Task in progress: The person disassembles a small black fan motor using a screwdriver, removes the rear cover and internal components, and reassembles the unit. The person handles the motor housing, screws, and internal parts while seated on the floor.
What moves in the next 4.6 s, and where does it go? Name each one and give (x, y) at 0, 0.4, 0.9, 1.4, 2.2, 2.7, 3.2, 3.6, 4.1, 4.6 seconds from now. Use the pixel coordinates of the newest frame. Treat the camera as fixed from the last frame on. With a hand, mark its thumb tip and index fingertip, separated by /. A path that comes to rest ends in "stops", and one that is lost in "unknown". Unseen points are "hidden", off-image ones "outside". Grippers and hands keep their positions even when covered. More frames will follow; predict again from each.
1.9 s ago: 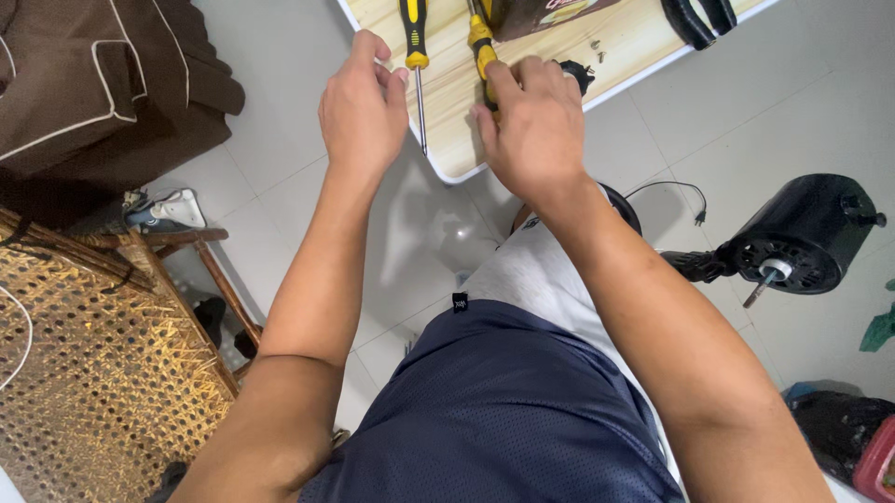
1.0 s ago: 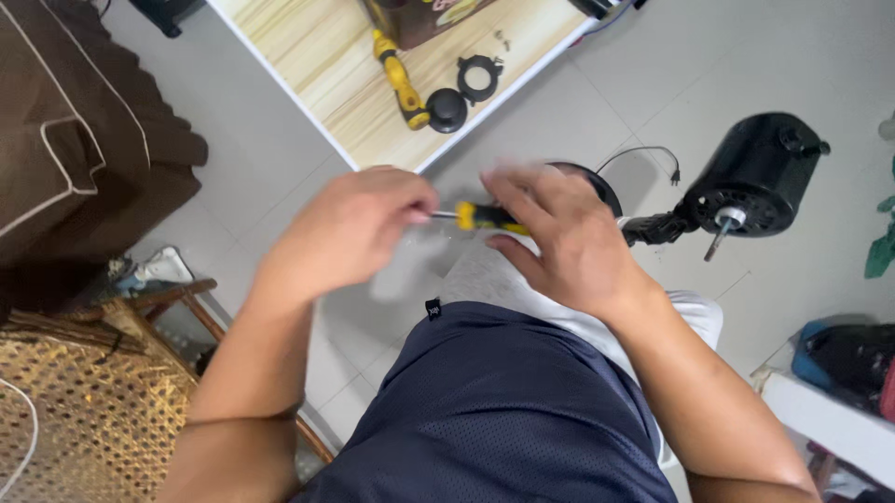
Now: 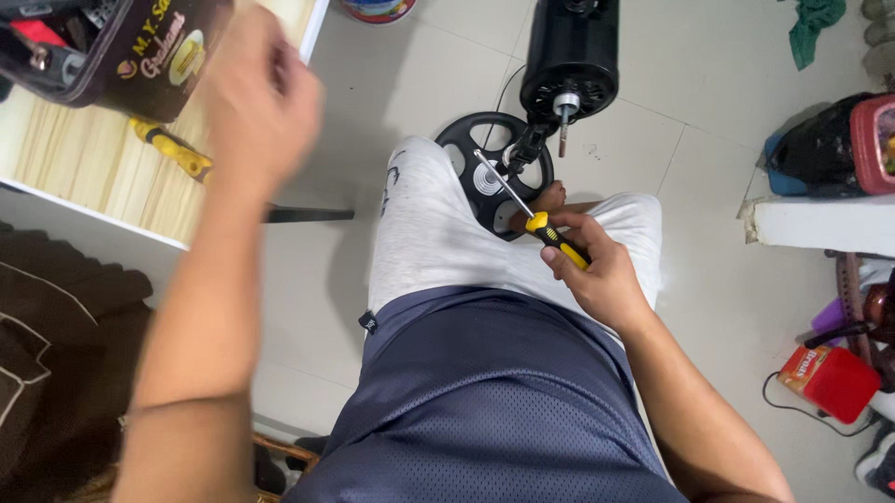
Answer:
yellow and black screwdriver with long steel shaft: (537, 221) (573, 225) (571, 234) (572, 230) (562, 169) (572, 168) (561, 164) (552, 156) (586, 159) (597, 169)
black fan motor on stand: (572, 56) (572, 56) (572, 56) (572, 56) (572, 56) (572, 56) (572, 56) (572, 56) (590, 57) (583, 58)
small metal screw: (429, 120) (508, 133) (513, 161) (546, 145) (562, 88) (560, 92) (561, 90) hidden hidden hidden
left hand: (296, 68)/(293, 60) (500, 134)/(510, 128) (507, 159)/(518, 157) (545, 138)/(549, 144) (560, 92)/(565, 99) (561, 92)/(558, 113) (555, 89)/(554, 105) (562, 50)/(590, 27) (564, 59)/(610, 41) (548, 86)/(603, 48)
right hand: (546, 252)/(553, 225) (582, 256)/(586, 233) (582, 263)/(590, 239) (578, 269)/(578, 242) (557, 207)/(555, 186) (580, 198)/(564, 183) (562, 194)/(554, 181) (533, 187)/(545, 174) (604, 183)/(592, 170) (609, 194)/(620, 185)

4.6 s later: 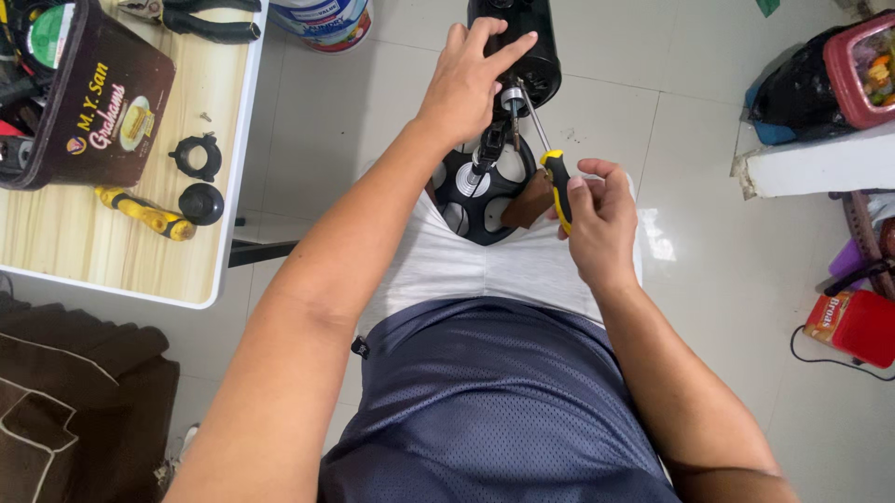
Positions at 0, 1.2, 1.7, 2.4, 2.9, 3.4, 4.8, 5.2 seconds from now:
yellow and black screwdriver with long steel shaft: (551, 159) (548, 139) (560, 141) (541, 132) (547, 139) (551, 145) (535, 155) (547, 163)
black fan motor on stand: (517, 50) (514, 27) (516, 31) (516, 31) (513, 32) (513, 39) (511, 62) (511, 62)
left hand: (491, 84)/(534, 37) (499, 76)/(527, 17) (506, 81)/(524, 20) (503, 71)/(518, 18) (503, 74)/(514, 19) (499, 83)/(516, 21) (542, 162)/(545, 167) (536, 169)/(546, 170)
right hand: (567, 183)/(577, 171) (544, 192)/(570, 168) (585, 173)/(587, 173) (542, 169)/(562, 169) (573, 165)/(569, 177) (571, 173)/(567, 186) (553, 205)/(549, 210) (585, 202)/(569, 211)

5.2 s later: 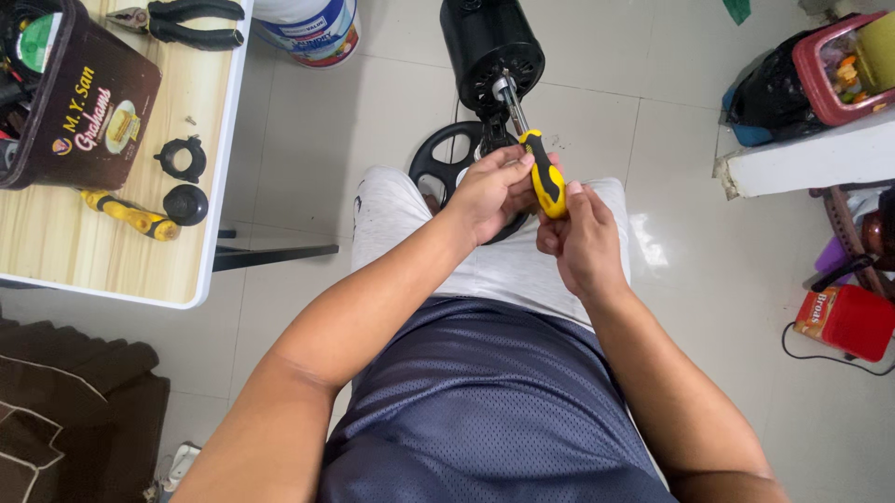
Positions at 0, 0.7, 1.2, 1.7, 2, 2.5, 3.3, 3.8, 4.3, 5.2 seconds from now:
yellow and black screwdriver with long steel shaft: (533, 145) (532, 153) (525, 164) (518, 160) (528, 158) (530, 158) (528, 157) (531, 164) (540, 154) (540, 153)
black fan motor on stand: (492, 50) (492, 50) (492, 50) (492, 50) (492, 50) (492, 50) (492, 50) (492, 50) (515, 38) (506, 40)
left hand: (522, 152)/(533, 154) (540, 161)/(538, 154) (538, 168)/(534, 157) (538, 162)/(536, 156) (546, 161)/(539, 155) (550, 158)/(536, 155) (529, 161)/(537, 148) (544, 171)/(531, 161) (478, 89)/(529, 39) (470, 98)/(523, 44)
right hand: (571, 180)/(556, 192) (546, 213)/(567, 200) (536, 220)/(557, 206) (526, 209)/(530, 212) (541, 206)/(544, 208) (537, 208)/(546, 201) (526, 208)/(552, 204) (527, 203)/(530, 212) (541, 189)/(537, 197) (547, 189)/(539, 195)

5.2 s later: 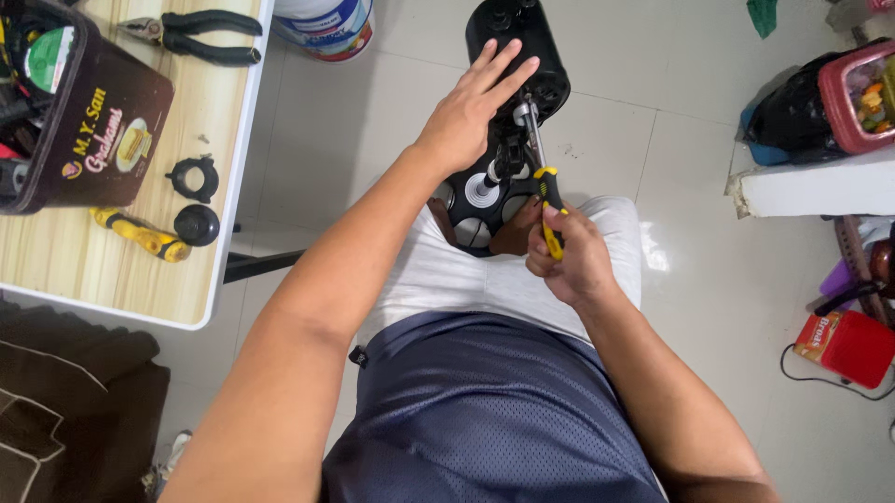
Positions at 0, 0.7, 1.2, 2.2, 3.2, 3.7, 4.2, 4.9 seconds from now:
yellow and black screwdriver with long steel shaft: (545, 176) (465, 226) (449, 233) (512, 253) (522, 250) (521, 250) (538, 227) (533, 191)
black fan motor on stand: (519, 60) (483, 77) stops
small metal screw: (203, 138) hidden hidden (445, 196) (457, 185) (459, 189) (518, 144) (507, 114)
left hand: (477, 112)/(536, 64) (260, 140)/(249, 128) (174, 98)/(175, 86) (435, 190)/(445, 186) (448, 178)/(457, 177) (445, 182)/(456, 183) (507, 136)/(505, 127) (500, 113)/(518, 114)
right hand: (550, 213)/(541, 217) (479, 269)/(482, 269) (460, 281)/(468, 277) (524, 293)/(533, 267) (532, 291)/(538, 267) (533, 291)/(540, 265) (534, 267)/(530, 259) (526, 232)/(540, 240)

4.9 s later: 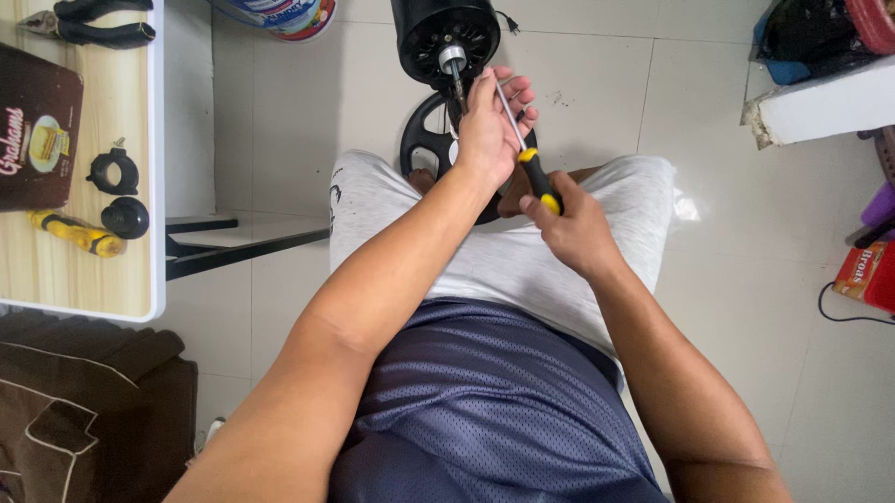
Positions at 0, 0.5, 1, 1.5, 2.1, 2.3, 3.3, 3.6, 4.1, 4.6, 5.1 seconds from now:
yellow and black screwdriver with long steel shaft: (529, 155) (527, 150) (517, 145) (510, 132) (518, 119) (514, 96) (512, 62) (520, 62) (511, 78) (515, 85) (519, 86)
black fan motor on stand: (446, 36) (446, 36) (446, 36) (446, 36) (446, 36) (446, 36) (449, 19) stops
small metal screw: (492, 73) (493, 61) (486, 54) (473, 43) (473, 46) hidden hidden hidden hidden hidden hidden
left hand: (487, 72)/(508, 71) (490, 71)/(512, 65) (491, 68)/(504, 54) (493, 67)/(491, 42) (456, 118)/(452, 95) (422, 89)/(400, 4) (424, 63)/outside (453, 64)/outside (440, 59)/outside (455, 65)/outside (457, 72)/(395, 4)
right hand: (525, 201)/(543, 209) (522, 198)/(535, 201) (513, 188)/(515, 181) (507, 173)/(509, 174) (522, 160)/(532, 150) (526, 140)/(547, 106) (519, 100)/(536, 68) (529, 101)/(543, 67) (515, 118)/(533, 83) (519, 130)/(535, 91) (524, 132)/(539, 94)

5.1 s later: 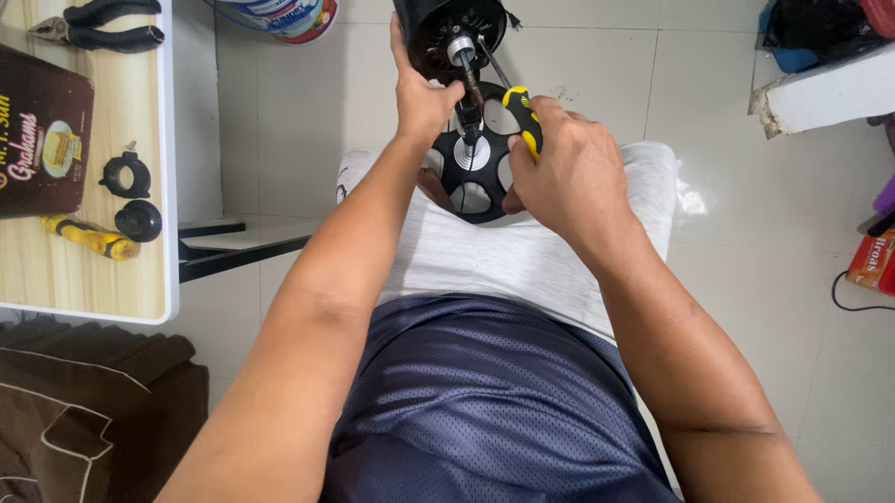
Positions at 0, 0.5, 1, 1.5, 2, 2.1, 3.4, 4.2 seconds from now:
yellow and black screwdriver with long steel shaft: (515, 96) (519, 90) (518, 91) (525, 100) (528, 114) (533, 105) (532, 91) (543, 92)
black fan motor on stand: (450, 34) (459, 28) (456, 28) (451, 31) (453, 32) (450, 31) (457, 29) (470, 30)
left hand: (457, 82)/(396, 17) outside outside/(446, 7) outside/(439, 9) outside/(447, 6) outside/(448, 5) outside/(456, 16) outside/(465, 13)
right hand: (520, 141)/(534, 103) (521, 135)/(536, 96) (518, 142)/(535, 103) (536, 142)/(546, 104) (536, 157)/(560, 137) (548, 151)/(569, 134) (543, 131)/(586, 114) (556, 147)/(603, 127)

